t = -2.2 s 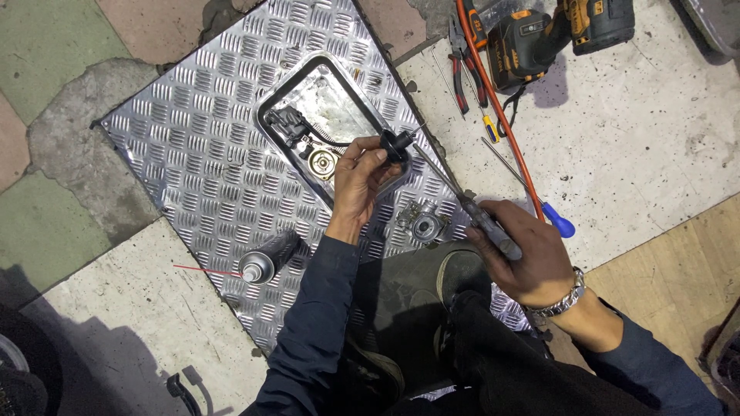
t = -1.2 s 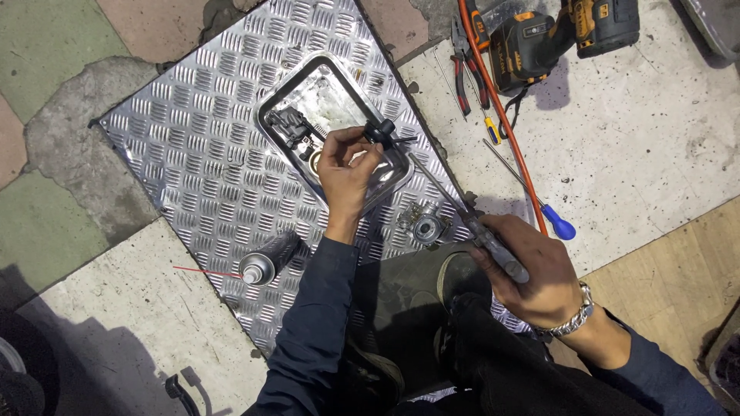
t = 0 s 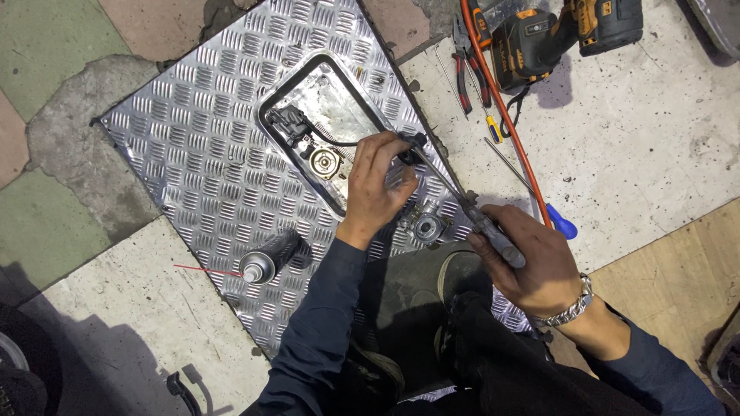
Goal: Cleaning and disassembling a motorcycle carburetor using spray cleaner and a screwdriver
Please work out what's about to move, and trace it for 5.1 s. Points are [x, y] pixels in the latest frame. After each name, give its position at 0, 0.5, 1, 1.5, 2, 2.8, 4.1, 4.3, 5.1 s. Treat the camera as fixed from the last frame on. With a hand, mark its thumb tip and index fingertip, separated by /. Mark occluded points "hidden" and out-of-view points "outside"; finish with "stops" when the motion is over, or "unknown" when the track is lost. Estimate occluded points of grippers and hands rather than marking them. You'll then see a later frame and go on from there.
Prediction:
black carburetor diaphragm slide with needle: [412, 147] [406, 145] [400, 139] [400, 143] [401, 136] [394, 145] hidden hidden hidden
metal air blow gun with long nozzle: [482, 223] [482, 229] [478, 232] [479, 241] [456, 229] [475, 236] hidden hidden hidden
left hand: [406, 167]/[408, 145] [406, 165]/[389, 142] [399, 152]/[386, 141] [384, 150]/[389, 147] [394, 146]/[403, 150] [382, 156]/[389, 143] [321, 9]/[320, 4] outside outside
right hand: [474, 235]/[474, 214] [472, 238]/[473, 219] [469, 242]/[469, 221] [469, 253]/[470, 230] [462, 254]/[463, 219] [466, 247]/[466, 228] [365, 81]/outside outside unknown

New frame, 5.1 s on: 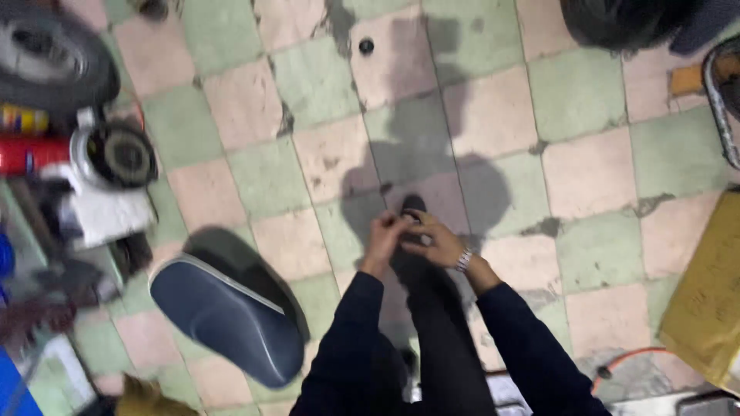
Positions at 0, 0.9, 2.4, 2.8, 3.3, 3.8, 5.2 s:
black carburetor diaphragm slide with needle: [367, 46] [371, 1] hidden hidden outside outside outside
left hand: [410, 218]/[404, 221] [367, 67]/[365, 72] outside outside outside outside outside
right hand: [404, 247]/[397, 229] [387, 88]/[394, 86] outside outside outside outside outside

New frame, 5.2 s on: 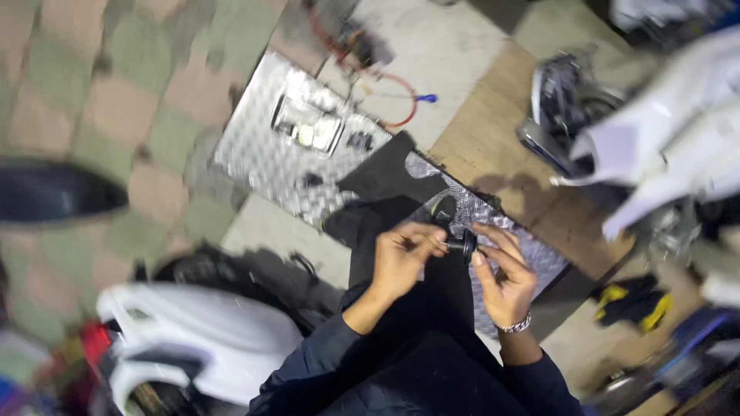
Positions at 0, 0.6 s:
black carburetor diaphragm slide with needle: [465, 245] [376, 229]
left hand: [445, 234]/[446, 233] [390, 249]/[374, 229]
right hand: [473, 252]/[473, 252] [379, 236]/[381, 230]

